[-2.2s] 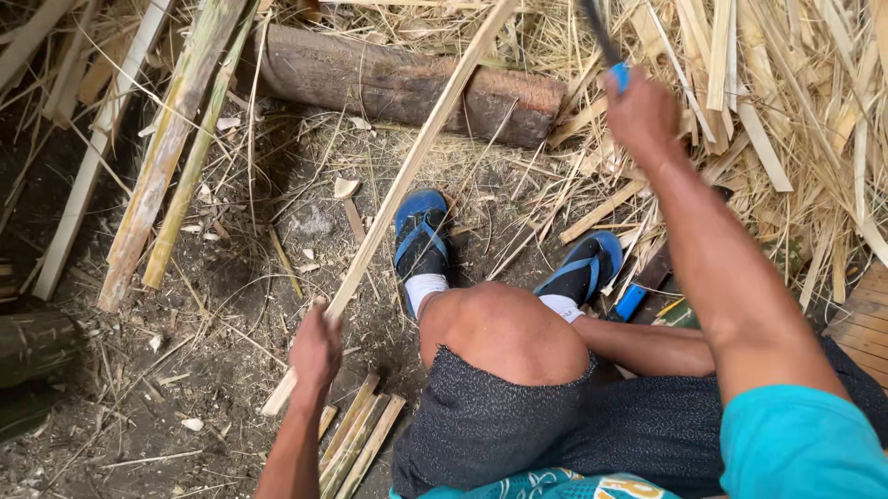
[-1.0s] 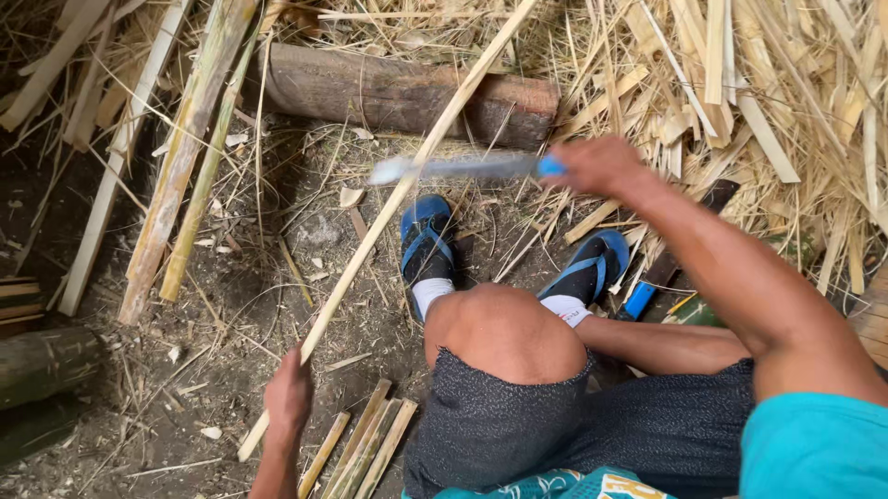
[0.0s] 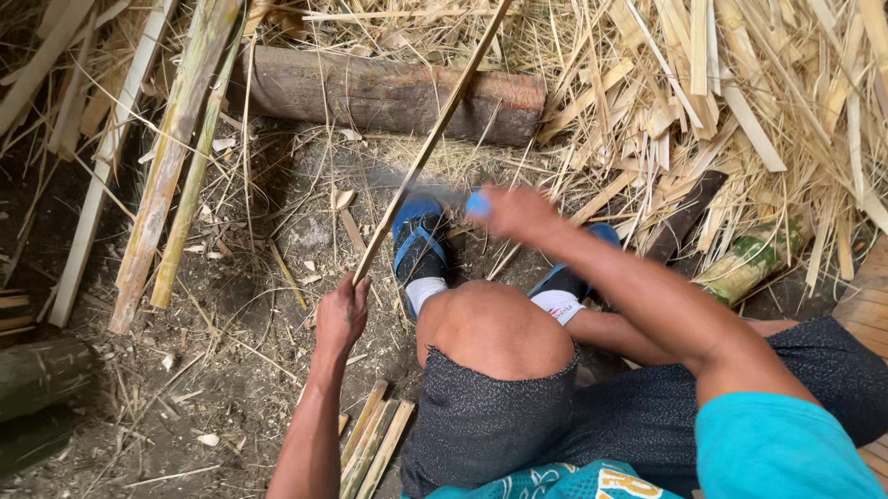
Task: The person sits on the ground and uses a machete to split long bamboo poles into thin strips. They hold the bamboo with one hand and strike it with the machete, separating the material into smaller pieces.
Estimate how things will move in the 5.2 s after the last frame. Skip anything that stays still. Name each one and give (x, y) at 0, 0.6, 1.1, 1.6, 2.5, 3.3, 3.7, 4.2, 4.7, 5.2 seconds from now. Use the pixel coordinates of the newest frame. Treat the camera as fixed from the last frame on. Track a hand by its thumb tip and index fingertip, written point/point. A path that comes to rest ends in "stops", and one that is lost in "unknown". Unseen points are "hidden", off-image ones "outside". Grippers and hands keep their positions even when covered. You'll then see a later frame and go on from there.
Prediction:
machete with blue handle: (433, 191) (499, 64) (490, 99) (481, 129) (484, 124) (496, 124) (485, 114) (430, 195) (480, 131) (529, 70)
long thin green-backed bamboo strip: (400, 197) (392, 191) (393, 210) (377, 239) (383, 241) (387, 222) (377, 240) (385, 238) (405, 232) (406, 230)
left hand: (360, 284)/(359, 286) (391, 194)/(384, 187) (378, 250)/(380, 252) (339, 332)/(339, 337) (366, 291)/(356, 294) (314, 372)/(313, 378) (359, 273)/(361, 255) (366, 269)/(369, 269) (400, 264)/(382, 240) (366, 310)/(362, 302)
right hand: (479, 211)/(496, 191) (521, 115)/(535, 136) (522, 151)/(546, 152) (532, 176)/(547, 163) (524, 167)/(548, 148) (555, 156)/(566, 159) (527, 160)/(537, 159) (484, 213)/(502, 201) (526, 179)/(551, 180) (551, 136)/(577, 135)

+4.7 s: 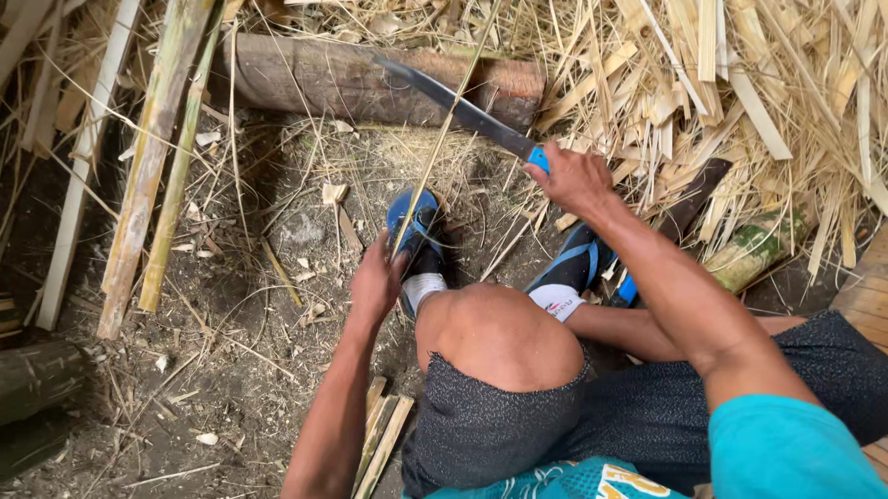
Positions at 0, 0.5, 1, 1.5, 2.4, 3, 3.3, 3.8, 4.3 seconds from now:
machete with blue handle: (479, 121) (528, 56) (434, 195) (439, 195) (649, 33) (526, 61) (416, 229) (503, 97) (527, 55)
long thin green-backed bamboo strip: (405, 226) (409, 223) (418, 214) (408, 221) (414, 189) (394, 224) (397, 218) (410, 198) (419, 177)
left hand: (401, 259)/(382, 234) (368, 306)/(364, 297) (393, 264)/(395, 273) (369, 285)/(366, 292) (320, 388)/(309, 379) (355, 307)/(348, 306) (342, 330)/(342, 328) (381, 264)/(382, 263) (349, 314)/(351, 316)
right hand: (527, 169)/(553, 169) (552, 124)/(579, 122) (488, 224)/(507, 204) (489, 216)/(510, 183) (646, 80)/(656, 84) (544, 142)/(547, 139) (490, 229)/(499, 205) (539, 147)/(559, 148) (566, 110)/(591, 116)

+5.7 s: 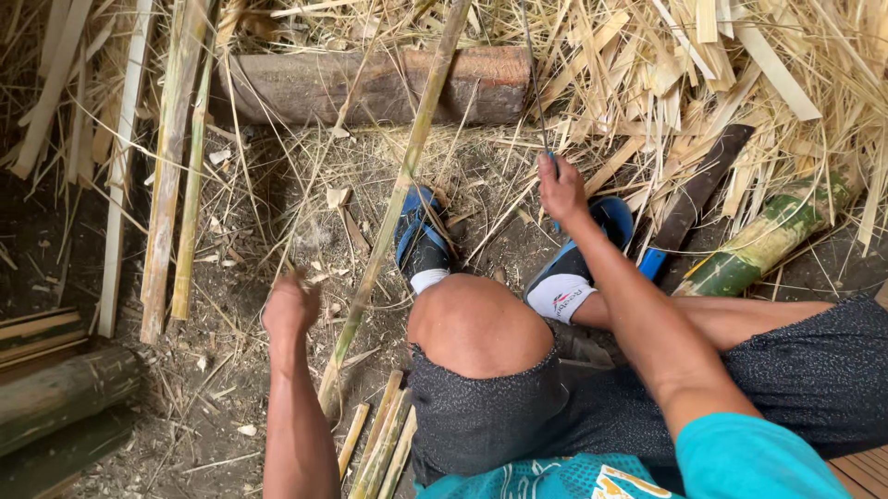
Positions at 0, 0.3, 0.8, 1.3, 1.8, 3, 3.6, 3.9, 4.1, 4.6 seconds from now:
machete with blue handle: (538, 104) (539, 110) (539, 113) (564, 95) (532, 85) (466, 204) (514, 106) (518, 134) (520, 132) (481, 117)
long thin green-backed bamboo strip: (402, 187) (402, 187) (402, 187) (386, 163) (353, 282) (353, 282) (353, 282) (353, 282) (353, 282) (367, 227)
bunch of pale bamboo shavings: hidden hidden (402, 75) (423, 68) (446, 60) (311, 58) (381, 164) hidden hidden hidden
left hand: (313, 272)/(290, 256) (338, 187)/(308, 196) (414, 108)/(430, 121) (388, 19)/(383, 21) (410, 95)/(412, 103) (328, 89)/(340, 93) (443, 162)/(443, 146) unknown
right hand: (544, 156)/(546, 179) (541, 164)/(538, 183) (536, 177)/(535, 196) (537, 161)/(535, 165) (536, 169)/(530, 169) (514, 236)/(527, 216) (536, 192)/(554, 179) (534, 199)/(551, 192) (533, 200)/(550, 193) (521, 180)/(535, 172)

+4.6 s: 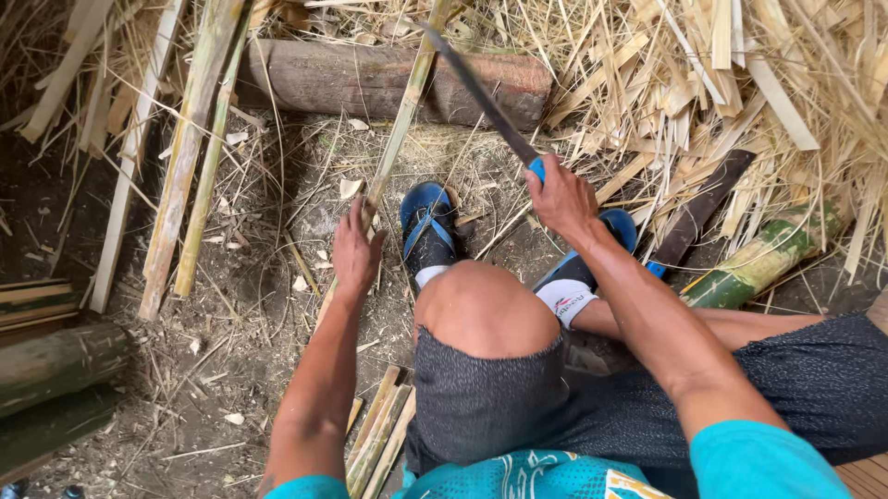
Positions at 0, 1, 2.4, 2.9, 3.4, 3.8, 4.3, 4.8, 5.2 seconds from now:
machete with blue handle: (493, 111) (477, 116) (532, 43) (640, 36) (517, 79) (477, 153) (534, 43) (475, 153) (538, 67)
long thin green-backed bamboo strip: (372, 201) (405, 197) (435, 180) (414, 175) (404, 207) (400, 225) (397, 227) (401, 212) (411, 214)
left hand: (386, 232)/(359, 197) (381, 266)/(382, 258) (386, 286)/(399, 303) (386, 263)/(391, 269) (392, 262)/(394, 267) (385, 279)/(386, 271) (388, 273)/(388, 267) (414, 227)/(397, 230) (401, 260)/(387, 261)
right hand: (525, 176)/(539, 171) (535, 156)/(560, 147) (564, 95)/(590, 99) (637, 90)/(640, 107) (555, 121)/(572, 122) (524, 190)/(544, 186) (572, 103)/(595, 108) (523, 184)/(545, 180) (595, 99)/(615, 104)

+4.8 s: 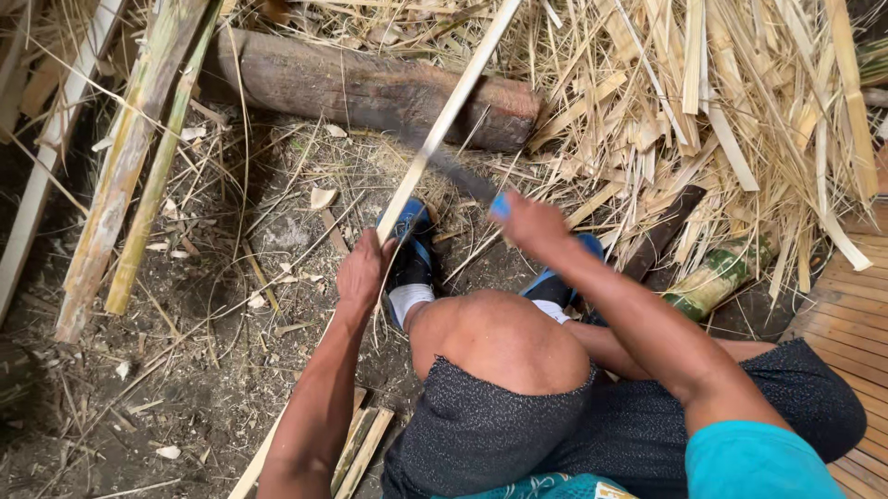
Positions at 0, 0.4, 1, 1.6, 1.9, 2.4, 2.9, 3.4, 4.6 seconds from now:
machete with blue handle: (455, 172) (522, 96) (404, 241) (560, 83) (435, 214) (555, 49) (540, 86) (526, 120) (520, 135)
long thin green-backed bamboo strip: (386, 229) (396, 232) (381, 233) (373, 248) (370, 250) (357, 265) (304, 372) (309, 452) outside
left hand: (391, 243)/(371, 245) (374, 276)/(359, 276) (366, 263)/(362, 263) (351, 284)/(350, 287) (355, 274)/(362, 278) (347, 282)/(346, 277) (389, 219)/(378, 192) (347, 343)/(339, 329) (294, 210)/(232, 187)
right hand: (502, 206)/(522, 202) (575, 131)/(591, 138) (482, 250)/(494, 230) (562, 139)/(583, 148) (479, 245)/(494, 227) (570, 111)/(581, 129) (536, 193)/(532, 213) (539, 201)/(536, 220) (523, 208)/(522, 227)

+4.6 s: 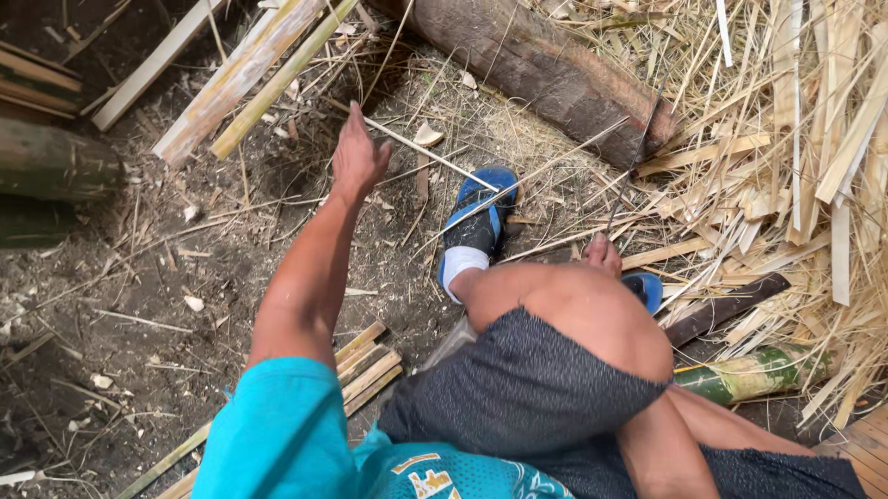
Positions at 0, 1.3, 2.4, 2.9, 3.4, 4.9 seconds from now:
machete with blue handle: (631, 166) (643, 171) (623, 180) (626, 178) (557, 139) (545, 177)
flat whitish bamboo slat: (169, 49) (169, 49) (169, 49) (169, 49) (169, 49) (323, 107)
small bunch of thin bamboo slivers: (416, 147) (449, 114) hidden hidden hidden hidden
left hand: (389, 147)/(345, 101) (437, 176)/(440, 175) unknown
right hand: (602, 237)/(591, 256) (600, 245)/(587, 257) (585, 252)/(587, 261) (581, 252)/(587, 263) (546, 214)/(546, 221) (542, 232)/(545, 247)

